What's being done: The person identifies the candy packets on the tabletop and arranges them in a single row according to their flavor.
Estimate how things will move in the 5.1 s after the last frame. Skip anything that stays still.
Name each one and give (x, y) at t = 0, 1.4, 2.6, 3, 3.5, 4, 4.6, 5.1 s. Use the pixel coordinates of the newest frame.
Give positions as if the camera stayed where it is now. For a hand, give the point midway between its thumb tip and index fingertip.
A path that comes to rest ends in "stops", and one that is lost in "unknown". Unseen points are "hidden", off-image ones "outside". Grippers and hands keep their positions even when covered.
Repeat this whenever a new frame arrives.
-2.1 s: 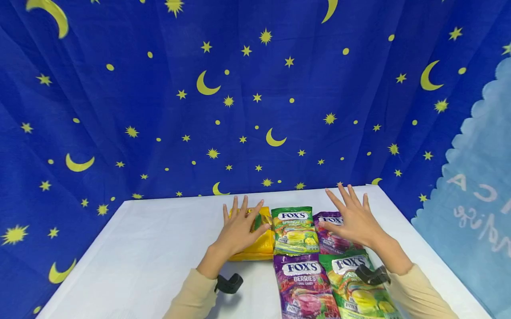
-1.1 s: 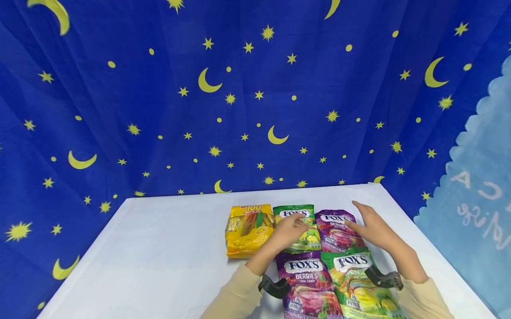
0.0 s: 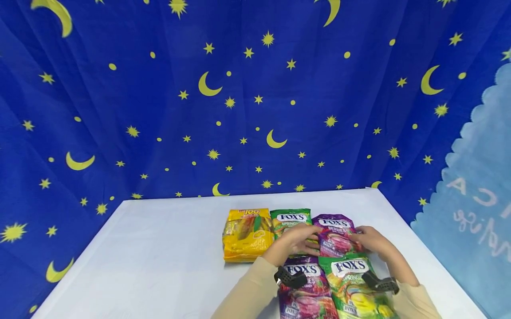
purple Fox's Berries candy packet: (337, 236) (328, 224) (301, 232) (286, 233) (266, 235) (243, 232) (208, 228) (187, 231)
left hand: (319, 232) (308, 222) (280, 227) (265, 229) (245, 232) (220, 231) (186, 226) (163, 231)
right hand: (352, 234) (344, 219) (318, 226) (304, 228) (285, 229) (260, 225) (228, 221) (204, 227)

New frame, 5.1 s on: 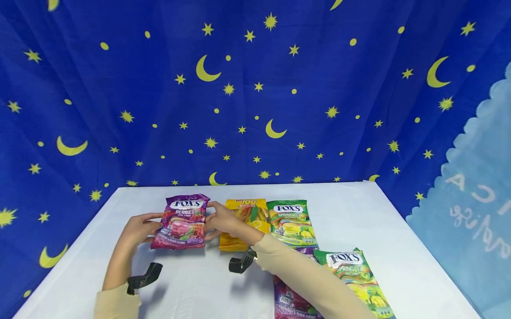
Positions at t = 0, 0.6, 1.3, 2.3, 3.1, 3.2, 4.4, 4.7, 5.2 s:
purple Fox's Berries candy packet: (183, 222) (171, 225) stops
left hand: (159, 221) (145, 224) (145, 227) (148, 219) (194, 216) (204, 223) (271, 272) stops
right hand: (201, 217) (189, 222) (189, 225) (188, 240) (252, 236) (259, 237) (313, 263) stops

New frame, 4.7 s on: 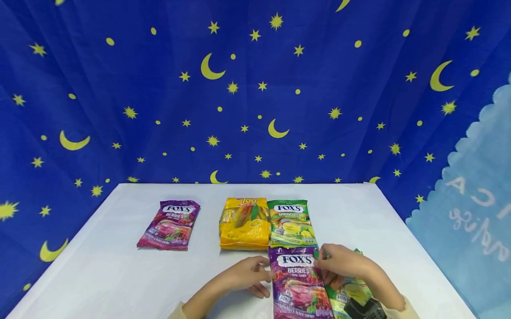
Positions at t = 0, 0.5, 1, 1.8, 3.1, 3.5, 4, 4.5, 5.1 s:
purple Fox's Berries candy packet: (300, 284) (297, 284) (298, 284) (297, 282) (284, 258) (283, 258) (279, 258) (253, 250) (228, 231)
left hand: (271, 272) (272, 273) (275, 281) (276, 276) (262, 255) (260, 254) (258, 248) (233, 241) (208, 224)
right hand: (314, 264) (311, 265) (312, 267) (313, 268) (301, 241) (299, 241) (294, 241) (270, 233) (246, 219)

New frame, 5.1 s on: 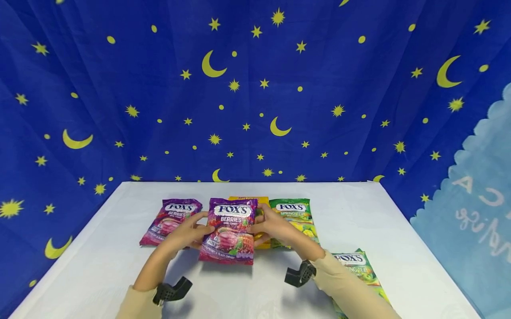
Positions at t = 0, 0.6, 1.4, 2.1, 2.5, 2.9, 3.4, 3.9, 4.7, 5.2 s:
purple Fox's Berries candy packet: (230, 230) (210, 225) (199, 224) stops
yellow mango gummy packet: (255, 213) (255, 213) (255, 213) (255, 213) (255, 213) (255, 213) (255, 213) (256, 224) stops
left hand: (210, 222) (191, 217) (181, 219) (179, 213) (179, 212) (178, 214) (192, 207) (222, 214) (229, 223) (228, 222)
right hand: (247, 218) (224, 213) (219, 211) (211, 219) (207, 222) (208, 217) (231, 207) (262, 209) (263, 218) (265, 217)

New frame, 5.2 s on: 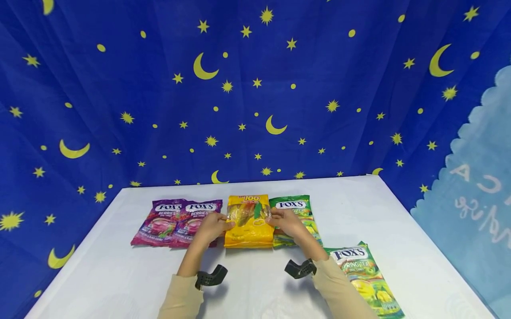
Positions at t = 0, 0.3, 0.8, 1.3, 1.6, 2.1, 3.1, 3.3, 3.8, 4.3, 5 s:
yellow mango gummy packet: (249, 222) (248, 222) (249, 223) (253, 221) (256, 220) (260, 223) (252, 224) (247, 223) (241, 220) stops
left hand: (228, 223) (228, 224) (230, 224) (232, 223) (235, 220) (235, 219) (229, 219) (224, 217) (219, 214) stops
right hand: (265, 216) (267, 216) (268, 214) (271, 214) (274, 211) (277, 210) (271, 212) (266, 212) (259, 212) stops

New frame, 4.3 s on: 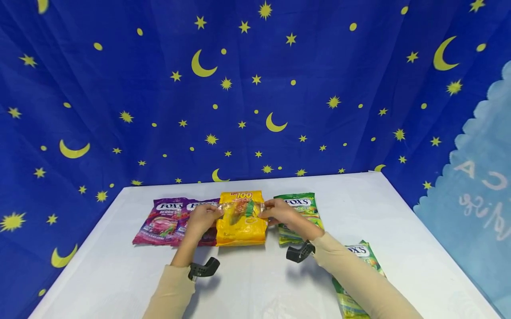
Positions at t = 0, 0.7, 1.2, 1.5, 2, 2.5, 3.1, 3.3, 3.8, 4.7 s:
left hand: (218, 213) (217, 213) (231, 203) (265, 204) (284, 210) (279, 210) stops
right hand: (259, 210) (260, 210) (276, 207) (289, 205) (314, 202) (316, 212) (315, 215) (315, 212) (314, 208) (310, 205)

